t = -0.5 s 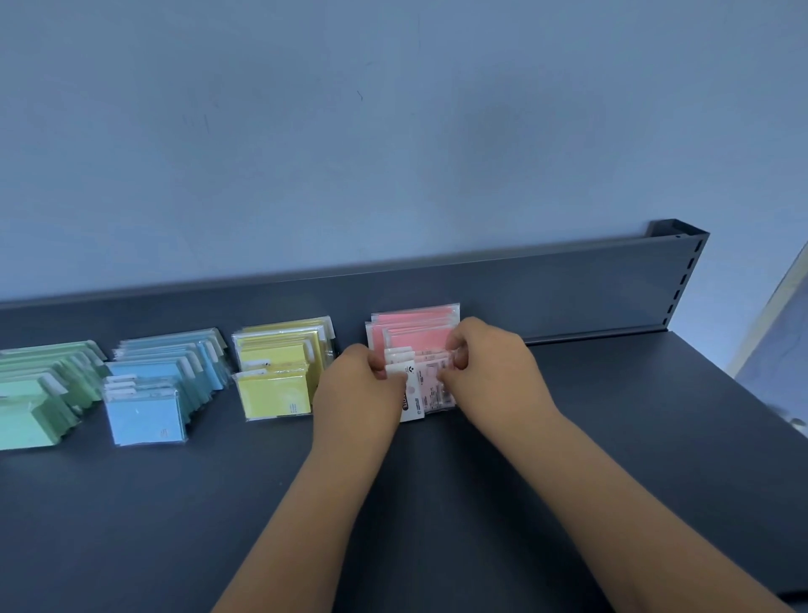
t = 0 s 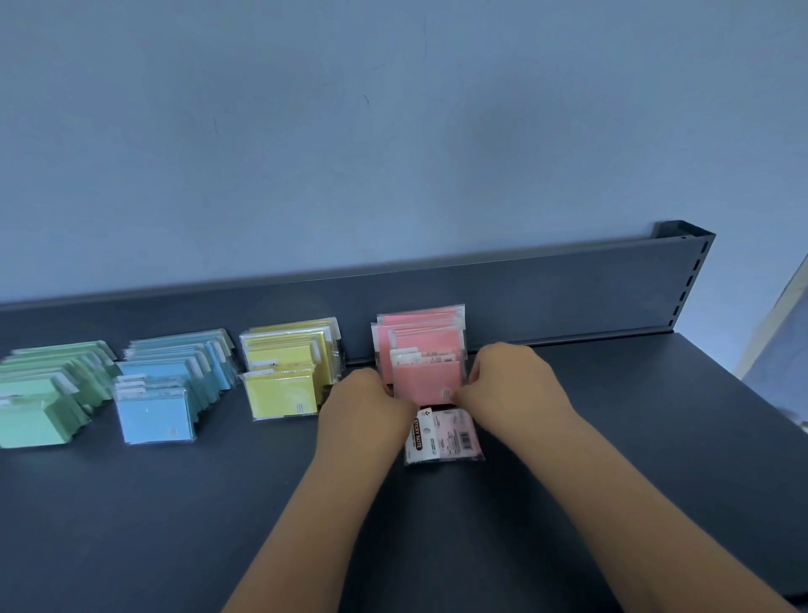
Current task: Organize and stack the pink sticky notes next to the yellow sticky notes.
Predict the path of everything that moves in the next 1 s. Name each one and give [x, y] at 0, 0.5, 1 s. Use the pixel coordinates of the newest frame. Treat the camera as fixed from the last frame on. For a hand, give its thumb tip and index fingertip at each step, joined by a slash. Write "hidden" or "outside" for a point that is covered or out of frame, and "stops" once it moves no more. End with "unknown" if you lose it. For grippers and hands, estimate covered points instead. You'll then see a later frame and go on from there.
pink sticky note pack with white label: [442, 436] [437, 423] [428, 384]
left hand: [406, 407]/[394, 416] [411, 448]/[406, 423] [406, 392]/[390, 377]
right hand: [464, 393]/[481, 395] [462, 430]/[472, 416] [451, 386]/[461, 376]

